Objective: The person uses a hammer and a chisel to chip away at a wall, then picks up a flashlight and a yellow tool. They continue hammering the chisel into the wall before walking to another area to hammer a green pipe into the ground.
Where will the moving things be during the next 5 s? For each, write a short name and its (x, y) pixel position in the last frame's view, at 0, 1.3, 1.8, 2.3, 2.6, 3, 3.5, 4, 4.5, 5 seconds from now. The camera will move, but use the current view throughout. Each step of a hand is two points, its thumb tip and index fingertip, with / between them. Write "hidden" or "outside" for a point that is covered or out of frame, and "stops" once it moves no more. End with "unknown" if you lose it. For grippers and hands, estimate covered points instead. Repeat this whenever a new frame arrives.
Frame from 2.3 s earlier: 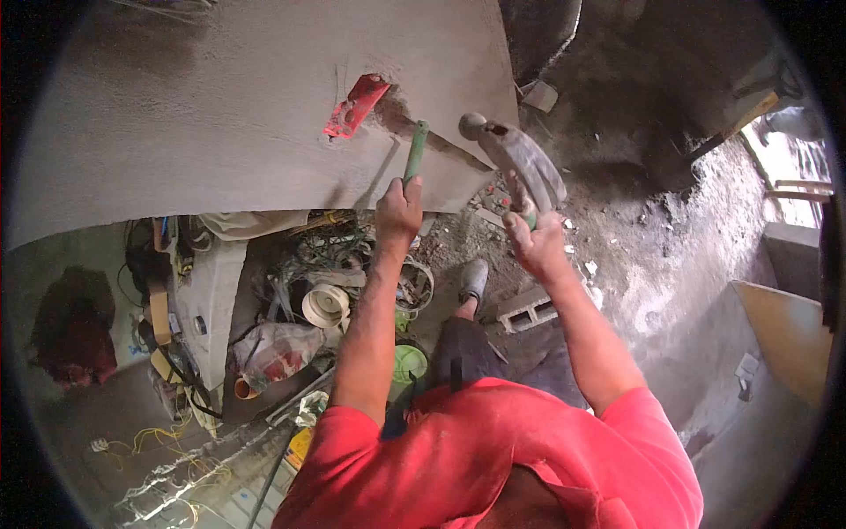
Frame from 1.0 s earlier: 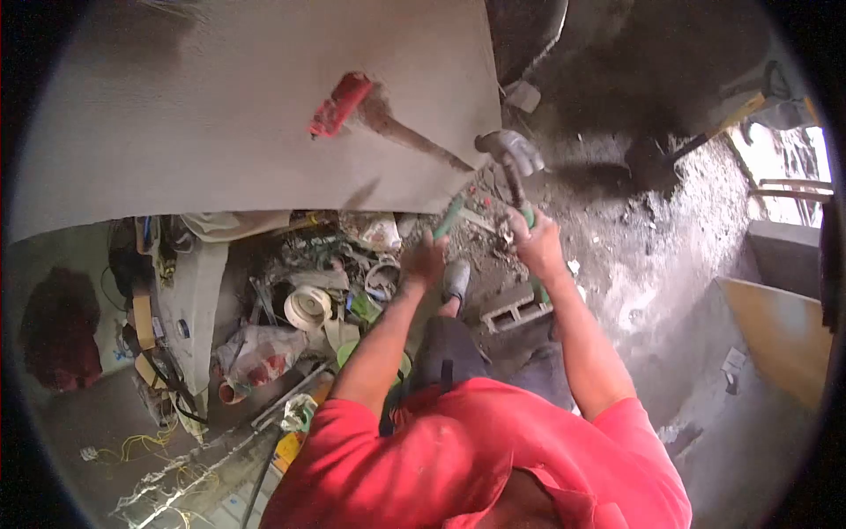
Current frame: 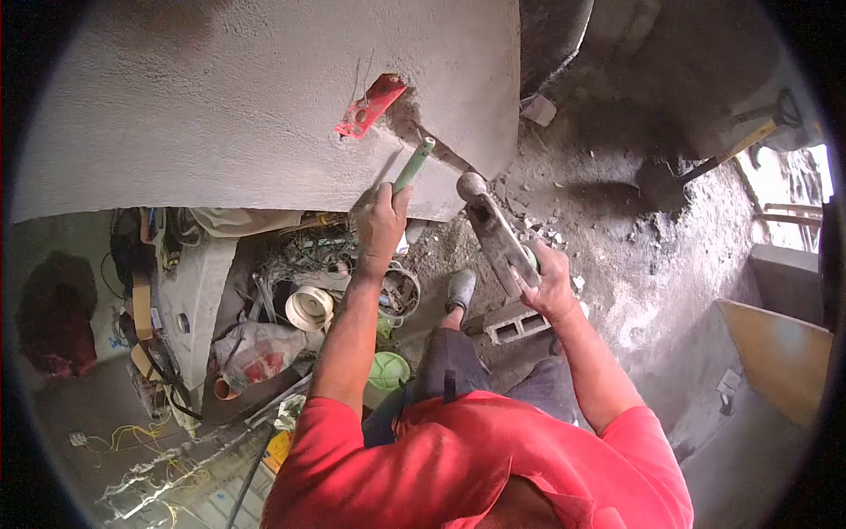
claw hammer with green grip: (518, 254) (530, 230) (505, 261) (511, 255) (520, 246) (494, 188) (511, 214) (460, 175) (457, 171) (489, 203)
left hand: (408, 186)/(394, 193) (411, 184)/(423, 207) (420, 187)/(407, 198) (422, 193)/(407, 202) (415, 189)/(399, 197) (414, 188)/(397, 192) (402, 180)/(403, 197) (402, 168)/(399, 184) (409, 169)/(411, 189) (429, 184)/(417, 191)
right hand: (502, 268)/(524, 257) (522, 241)/(528, 241) (489, 261)/(506, 246) (490, 265)/(501, 250) (499, 261)/(509, 249) (484, 201)/(496, 194) (509, 228)/(516, 228) (462, 194)/(479, 179) (461, 191)/(484, 182) (485, 220)/(501, 217)

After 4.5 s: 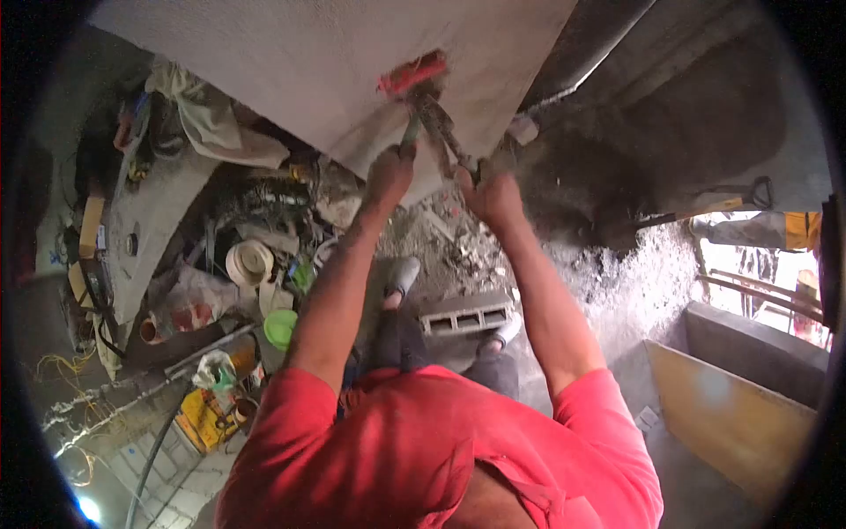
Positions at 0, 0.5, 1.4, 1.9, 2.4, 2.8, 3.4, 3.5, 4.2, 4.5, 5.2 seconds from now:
claw hammer with green grip: (459, 153) (477, 190) (558, 390) (589, 352) (552, 413) (496, 374) (508, 325) (508, 319) (500, 327) (516, 394) (537, 362)
green pipe: (408, 135) (416, 145) (462, 359) (480, 357) (464, 270) (405, 218) (446, 238) (452, 215) (286, 288) (148, 211) (145, 206)
left hand: (415, 139)/(406, 159) (422, 160)/(407, 164) (438, 364)/(433, 351) (429, 344)/(410, 335) (416, 272)/(403, 269) (384, 238)/(378, 233) (398, 241)/(383, 249) (408, 219)/(394, 221) (287, 298)/(276, 290) (141, 216)/(128, 212) (150, 230)/(125, 222)
right hand: (459, 171)/(478, 170) (472, 202)/(483, 205) (556, 398)/(556, 401) (582, 362)/(584, 365) (549, 421)/(548, 422) (493, 383)/(499, 389) (502, 342)/(500, 338) (504, 332)/(508, 325) (495, 338)/(498, 347) (512, 404)/(516, 411) (531, 373)/(537, 380)

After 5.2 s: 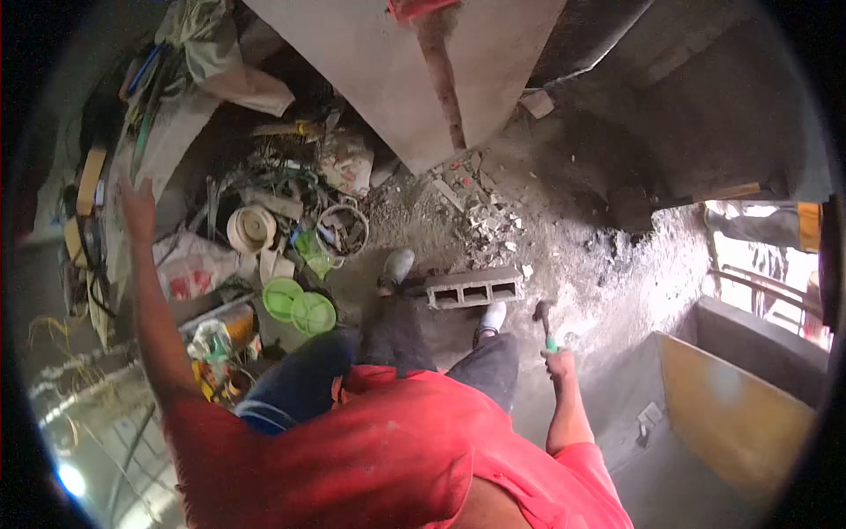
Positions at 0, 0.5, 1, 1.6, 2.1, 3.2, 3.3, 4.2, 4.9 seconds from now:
claw hammer with green grip: (549, 337) (557, 330) (555, 314) (557, 293) (559, 331) (584, 230) (593, 203) (612, 94) (622, 171)
chisel with yellow hand guard: (416, 313) (416, 313) (416, 313) (382, 287) (339, 254) (463, 8) (494, 15) (471, 23) (554, 166)
left hand: (145, 171)/(121, 163) (327, 355)/(319, 347) (381, 338)/(380, 334) (396, 325)/(397, 323) (350, 263)/(335, 247) (470, 33)/(478, 6) (488, 40)/(499, 14) (468, 36)/(473, 22) (552, 184)/(551, 157)
right hand: (543, 349)/(548, 358) (560, 342)/(568, 343) (559, 322)/(565, 325) (558, 302)/(567, 304) (558, 344)/(570, 347) (575, 248)/(572, 252) (584, 217)/(576, 231) (587, 108)/(585, 120) (563, 190)/(592, 164)

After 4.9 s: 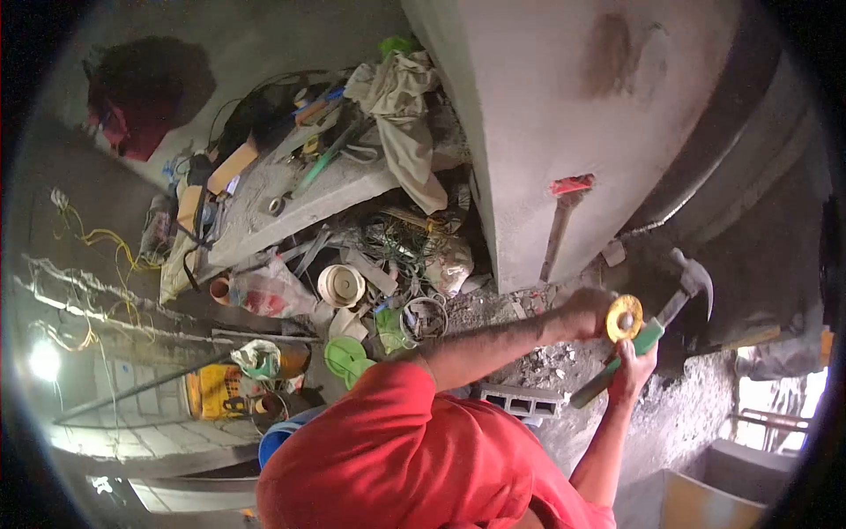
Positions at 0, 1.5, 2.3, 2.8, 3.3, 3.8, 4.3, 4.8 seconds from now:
claw hammer with green grip: (656, 325) (545, 394) (539, 378) (546, 394) (557, 402) (561, 390) (545, 368) (547, 369)
chisel with yellow hand guard: (620, 317) (531, 377) (516, 370) (526, 383) (536, 392) (535, 388) (518, 371) (523, 371)
small silver flashlight: hidden (272, 162) (255, 157) (286, 172) (279, 169) (269, 159) (236, 156) (236, 158)
left hand: (617, 329)/(620, 313) (280, 158)/(274, 157) (260, 155)/(256, 152) (296, 173)/(296, 176) (256, 176)/(249, 172) (276, 159)/(268, 160) (247, 149)/(233, 150) (245, 151)/(234, 152)
right hand: (622, 333)/(641, 320) (538, 382)/(539, 384) (523, 372)/(522, 379) (533, 383)/(535, 390) (540, 397)/(542, 400) (541, 391)/(538, 392) (521, 373)/(520, 375) (519, 374)/(520, 376)

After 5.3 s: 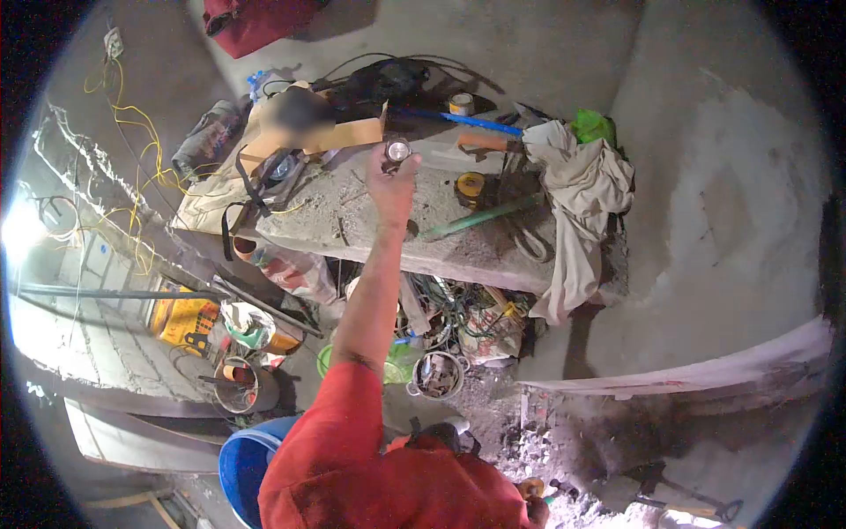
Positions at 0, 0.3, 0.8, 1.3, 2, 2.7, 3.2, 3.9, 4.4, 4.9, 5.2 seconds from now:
claw hammer with green grip: (551, 497) (549, 498) (544, 500) (544, 504) (540, 510) (534, 513) (531, 517) (596, 526) outside outside outside
chisel with yellow hand guard: (531, 489) (531, 489) (528, 490) (526, 493) (525, 497) (519, 502) (518, 505) (584, 519) (609, 524) (662, 486) (665, 475)
small silver flashlight: (397, 152) (395, 154) (399, 161) (411, 166) (414, 171) (422, 174) hidden hidden hidden hidden hidden
left hand: (417, 156)/(398, 144) (415, 156)/(392, 144) (419, 162)/(405, 151) (430, 171)/(421, 157) (432, 174)/(406, 166) (440, 180)/(414, 166) (433, 172)/(428, 171) (580, 526)/(595, 508) (606, 528)/(618, 517) (659, 491)/(672, 483) (666, 476)/(679, 467)
right hand: (525, 495)/(526, 494) (522, 499)/(526, 496) (522, 498)/(524, 496) (526, 498)/(524, 497) (519, 504)/(518, 504) (516, 509)/(514, 509) (519, 508)/(519, 512) outside/(583, 527) outside outside outside

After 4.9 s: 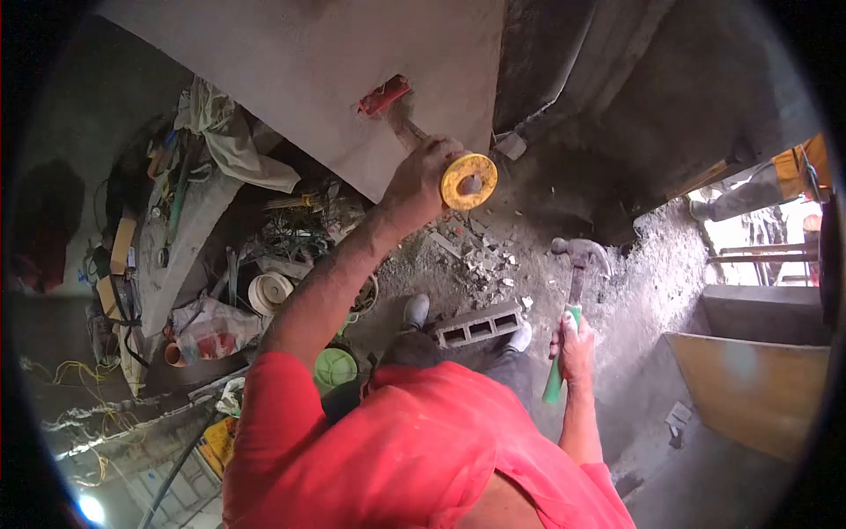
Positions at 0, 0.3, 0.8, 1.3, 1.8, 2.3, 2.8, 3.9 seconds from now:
claw hammer with green grip: (574, 304) (590, 281) (596, 289) (520, 237) (544, 289) (560, 270) (561, 242) (531, 196)
chisel with yellow hand guard: (461, 177) (457, 163) (449, 158) (429, 173) (438, 151) (463, 201) (439, 127) (448, 203)
left hand: (472, 185)/(470, 160) (466, 163)/(460, 138) (459, 161)/(452, 133) (441, 175)/(440, 150) (447, 158)/(443, 133) (469, 202)/(468, 182) (444, 129)/(441, 115) (457, 209)/(457, 190)
right hand: (566, 312)/(561, 321) (580, 287)/(571, 290) (570, 306)/(569, 272) (494, 244)/(501, 231) (511, 276)/(521, 267) (542, 275)/(549, 280) (541, 253)/(549, 258) (525, 206)/(533, 210)

